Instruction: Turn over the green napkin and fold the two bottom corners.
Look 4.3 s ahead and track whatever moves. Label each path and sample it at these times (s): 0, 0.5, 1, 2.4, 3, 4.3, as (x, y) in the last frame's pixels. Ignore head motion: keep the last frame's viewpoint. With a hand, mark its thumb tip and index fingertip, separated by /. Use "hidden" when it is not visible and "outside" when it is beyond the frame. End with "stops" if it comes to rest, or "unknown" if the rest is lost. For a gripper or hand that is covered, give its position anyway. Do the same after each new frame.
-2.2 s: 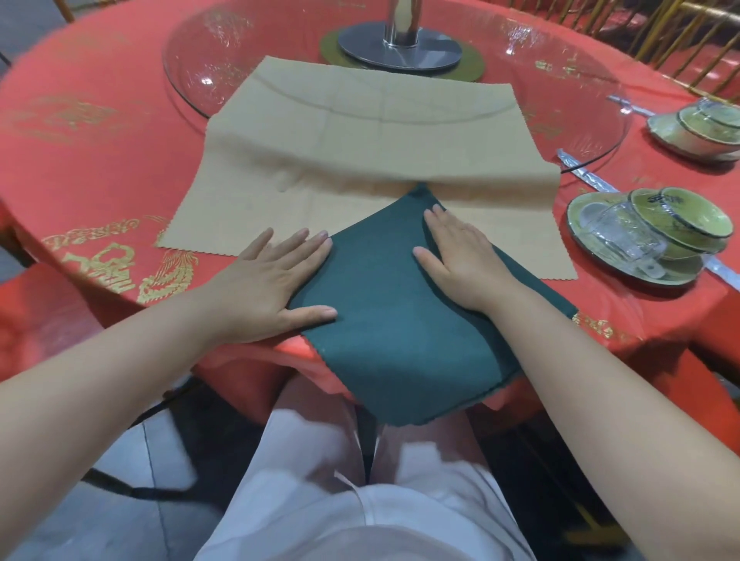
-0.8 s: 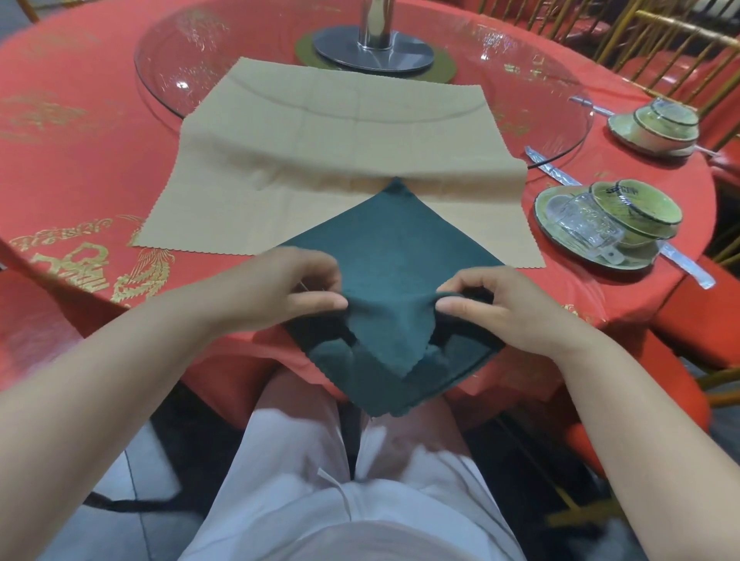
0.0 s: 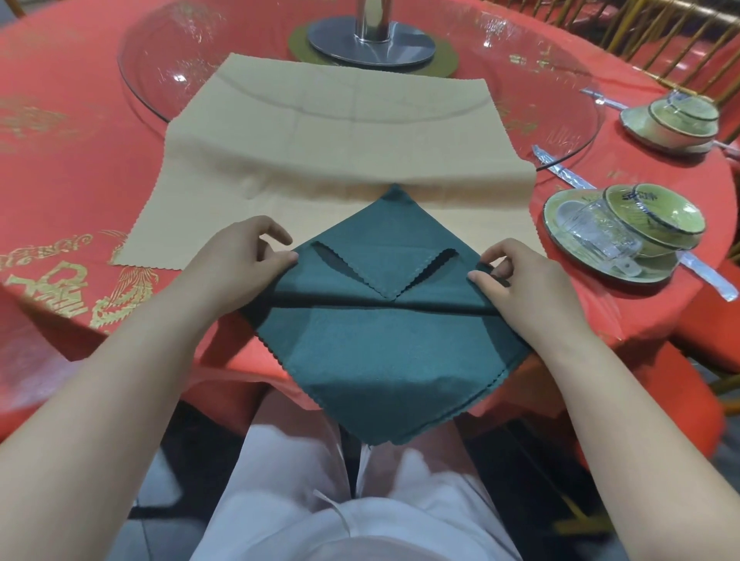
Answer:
left hand: (298, 252)/(291, 246) (305, 236)/(294, 238) (342, 281)/(336, 239) (332, 392)/(342, 347) (335, 356)/(327, 352) (307, 264)/(292, 250)
right hand: (469, 273)/(483, 265) (424, 218)/(432, 236) (425, 218)/(440, 233) (436, 396)/(440, 358) (440, 360)/(448, 359) (455, 245)/(470, 258)

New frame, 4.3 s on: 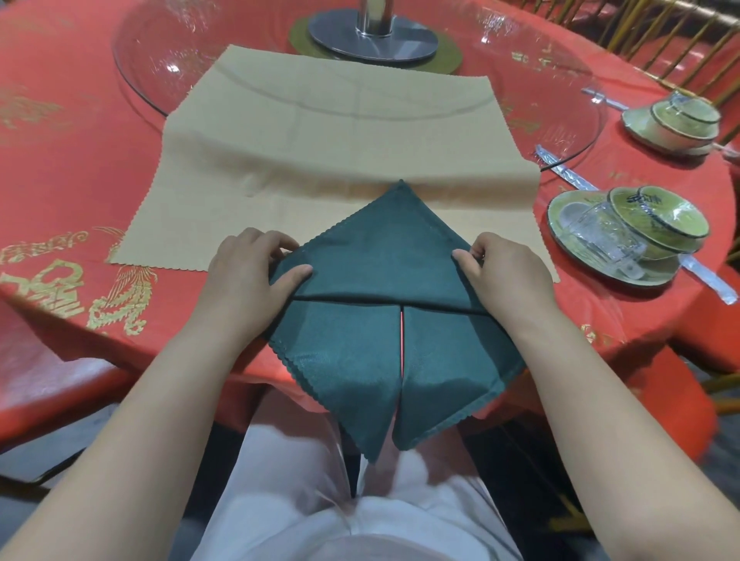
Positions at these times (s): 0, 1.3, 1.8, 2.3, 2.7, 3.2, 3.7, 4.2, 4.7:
dark green cloth napkin: (399, 301) (399, 300) (399, 298) (393, 299) (390, 297) (392, 295) (389, 290) (393, 285) (393, 278)
left hand: (311, 264)/(295, 249) (355, 282)/(348, 238) (365, 284)/(347, 238) (351, 368)/(349, 343) (327, 405)/(337, 353) (316, 399)/(326, 354) (307, 383)/(316, 322) (313, 267)/(312, 248) (302, 263)/(274, 253)
right hand: (459, 246)/(474, 259) (463, 330)/(451, 273) (435, 282)/(420, 252) (381, 399)/(365, 352) (376, 405)/(378, 373) (367, 384)/(385, 376) (381, 305)/(390, 331) (395, 237)/(394, 232) (386, 217)/(401, 227)

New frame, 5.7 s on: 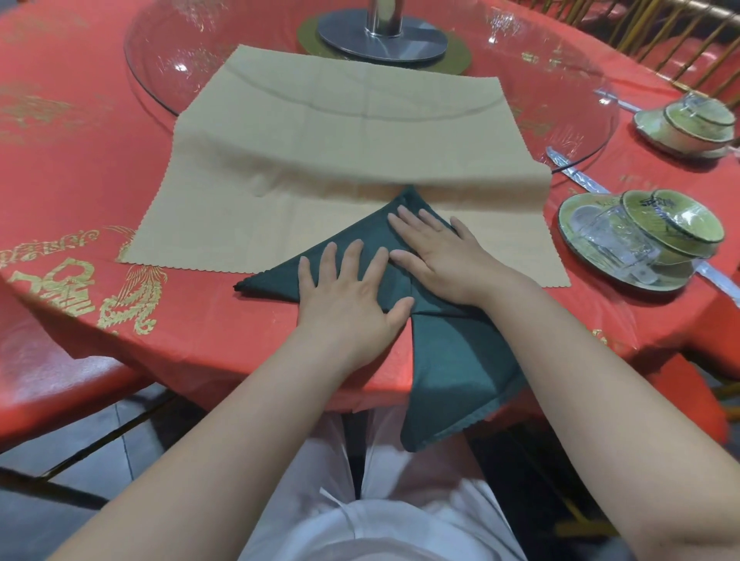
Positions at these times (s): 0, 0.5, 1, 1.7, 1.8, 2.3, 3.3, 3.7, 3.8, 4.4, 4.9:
dark green cloth napkin: (407, 282) (416, 283) (421, 287) (426, 276) (424, 270) (415, 266) (417, 282) (415, 285) (414, 285) (412, 280) (412, 280)
left hand: (408, 291)/(383, 239) (409, 294)/(384, 242) (426, 420)/(438, 370) (450, 227)/(436, 251) (437, 214)/(424, 240) (361, 263)/(328, 229) (290, 272)/(266, 278) (284, 275)/(267, 283) (283, 276)/(266, 283) (406, 298)/(404, 252) (408, 283)/(404, 256)
right hand: (394, 251)/(389, 216) (440, 277)/(435, 235) (503, 400)/(499, 361) (525, 314)/(527, 309) (526, 286)/(532, 300) (514, 288)/(532, 306) (528, 307)/(554, 334) (526, 301)/(586, 346) (527, 298)/(584, 345) (424, 299)/(414, 258) (416, 299)/(419, 243)

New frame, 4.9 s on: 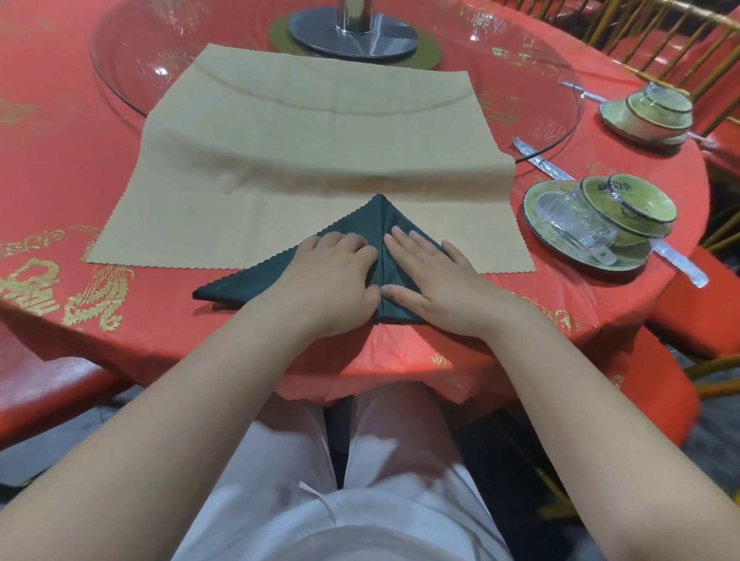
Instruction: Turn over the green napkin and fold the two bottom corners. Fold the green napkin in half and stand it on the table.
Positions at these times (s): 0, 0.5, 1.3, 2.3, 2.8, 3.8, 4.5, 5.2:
dark green cloth napkin: (380, 268) (385, 270) (390, 269) (366, 252) (332, 245) (331, 271) stops
left hand: (375, 272)/(372, 246) (382, 260)/(390, 219) (404, 271)/(389, 222) (416, 269)/(388, 283) (373, 274)/(369, 304) (244, 262)/(244, 243) (377, 280)/(330, 231) (330, 281)/(288, 235)
right hand: (383, 287)/(386, 233) (380, 289)/(410, 210) (478, 330)/(458, 273) (429, 223)/(426, 215) (373, 247)/(365, 234) (359, 222)/(373, 221) (358, 233)/(348, 206) (357, 268)/(338, 221)

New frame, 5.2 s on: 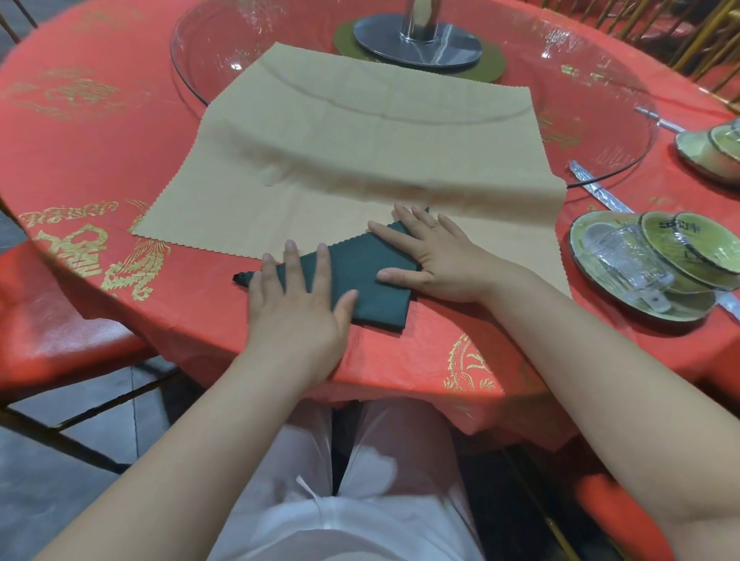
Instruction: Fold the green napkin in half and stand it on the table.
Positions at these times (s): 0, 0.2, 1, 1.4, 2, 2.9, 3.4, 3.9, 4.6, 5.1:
dark green cloth napkin: (358, 275) (354, 276) (352, 279) (348, 277) (357, 269) (366, 257) (364, 229) (432, 281) (437, 295) (441, 303)
left hand: (351, 284)/(317, 233) (348, 292)/(306, 237) (329, 288)/(304, 235) (260, 272)/(240, 226) (359, 319)/(361, 275) (362, 287)/(342, 282) (341, 211)/(345, 208) (411, 222)/(438, 197) (408, 232)/(418, 221) (438, 255)/(465, 229)
right hand: (381, 275)/(370, 225) (381, 279)/(372, 221) (379, 278)/(390, 210) (380, 277)/(389, 212) (387, 262)/(387, 206) (384, 330)/(368, 256) (409, 256)/(406, 232) (445, 252)/(438, 260) (477, 253)/(470, 239) (502, 262)/(481, 219)

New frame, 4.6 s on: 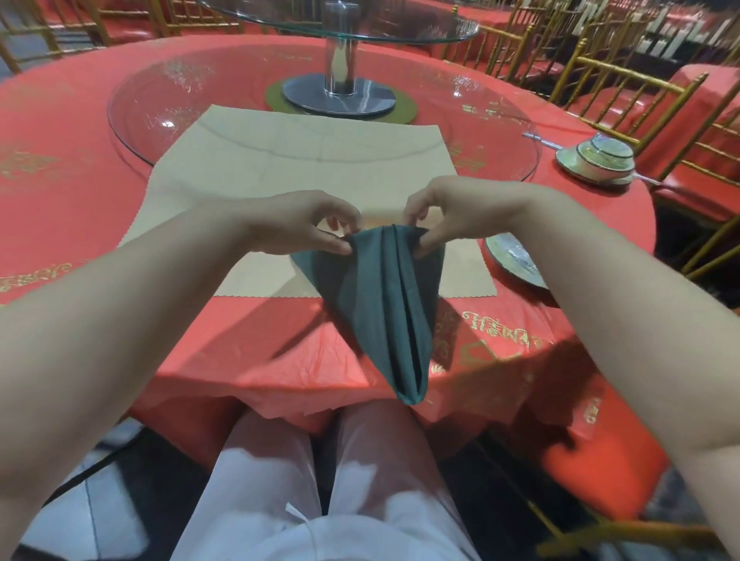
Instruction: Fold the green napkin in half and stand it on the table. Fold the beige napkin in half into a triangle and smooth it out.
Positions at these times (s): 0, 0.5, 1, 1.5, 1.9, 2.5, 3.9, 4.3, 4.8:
dark green cloth napkin: (382, 298) (385, 302) (456, 221) (638, 166) (599, 214) (587, 216) (585, 195) stops
beige cloth napkin: (310, 185) (310, 185) (310, 185) (310, 185) (310, 185) (310, 185) (310, 185) (310, 185) (306, 201)
left hand: (352, 252)/(359, 242) (378, 267)/(397, 243) (448, 184)/(472, 176) (628, 144)/(637, 136) (592, 194)/(596, 191) (586, 190)/(587, 183) (269, 295)/(278, 279) (271, 290)/(273, 281) (319, 281)/(323, 272)
right hand: (410, 261)/(402, 251) (431, 265)/(409, 234) (489, 171)/(480, 166) (643, 127)/(633, 128) (614, 184)/(613, 175) (612, 183)/(601, 180) (339, 293)/(327, 279) (403, 297)/(402, 282) (408, 297)/(415, 287)

